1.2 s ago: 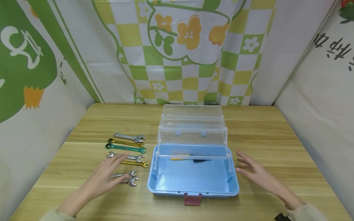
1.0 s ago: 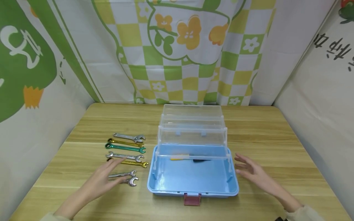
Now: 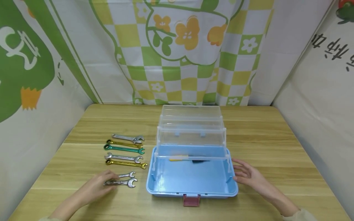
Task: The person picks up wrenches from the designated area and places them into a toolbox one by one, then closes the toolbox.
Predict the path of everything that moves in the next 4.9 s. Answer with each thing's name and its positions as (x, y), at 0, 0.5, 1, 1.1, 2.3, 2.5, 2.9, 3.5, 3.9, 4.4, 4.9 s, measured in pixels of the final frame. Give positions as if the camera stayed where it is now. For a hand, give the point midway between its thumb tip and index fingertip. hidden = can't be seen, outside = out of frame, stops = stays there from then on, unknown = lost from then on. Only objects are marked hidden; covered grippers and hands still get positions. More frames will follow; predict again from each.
large silver open-end wrench: (119, 183) (119, 183) (119, 183) (118, 183) (119, 183) (119, 183) (120, 181) (124, 168) (136, 159) (151, 149) (163, 145)
left hand: (115, 181) (116, 182) (117, 182) (117, 182) (117, 182) (117, 182) (118, 181) (123, 168) (135, 159) (149, 148) (162, 144)

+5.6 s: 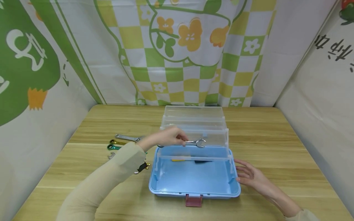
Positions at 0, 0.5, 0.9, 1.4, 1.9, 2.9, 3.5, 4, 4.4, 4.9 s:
large silver open-end wrench: (184, 142) (191, 144) (195, 145) stops
left hand: (183, 142) (190, 143) (193, 144) (196, 143) (195, 142) (195, 144) (195, 142) (185, 144) (174, 146) (155, 149)

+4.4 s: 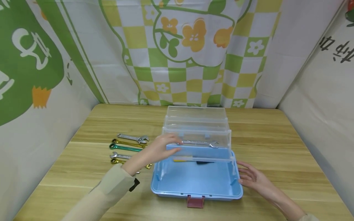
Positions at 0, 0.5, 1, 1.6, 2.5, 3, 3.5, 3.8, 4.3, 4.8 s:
small silver open-end wrench: (137, 172) (137, 172) (137, 172) (137, 172) (137, 172) (127, 171) stops
left hand: (177, 146) (157, 149) (142, 154) (132, 163) (126, 170) stops

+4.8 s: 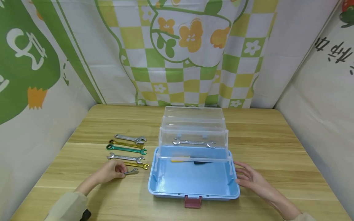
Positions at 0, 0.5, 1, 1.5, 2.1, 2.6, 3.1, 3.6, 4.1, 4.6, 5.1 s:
small silver open-end wrench: (123, 174) (124, 170) (127, 165) (131, 160) (144, 153) (154, 148) (163, 144) (175, 142) (188, 142) (198, 143) (205, 146)
left hand: (123, 172) (123, 169) (127, 163) (131, 160) (144, 152) (154, 147) (163, 144) (175, 141) (187, 141) (197, 143) (204, 146)

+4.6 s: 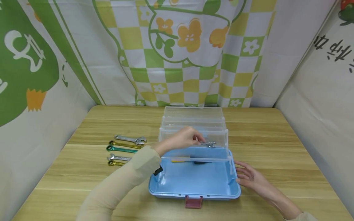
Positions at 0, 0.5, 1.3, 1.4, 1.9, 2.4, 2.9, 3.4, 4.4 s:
small silver open-end wrench: (198, 144) (205, 146) stops
left hand: (197, 143) (204, 146) (205, 148) (205, 149) (204, 147) (204, 146) (203, 148) (197, 148) (169, 147)

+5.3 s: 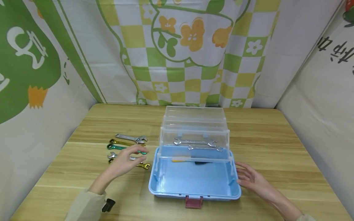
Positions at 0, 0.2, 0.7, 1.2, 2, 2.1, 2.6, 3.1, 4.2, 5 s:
gold ratcheting combination wrench: (129, 163) (129, 163) (129, 163) (129, 163) (131, 162) (131, 162) (131, 162) (131, 162) (132, 162) (133, 157)
left hand: (144, 153) (141, 155) (134, 160) (131, 162) (130, 163) (130, 163) (130, 163) (130, 163) (130, 163) (129, 160)

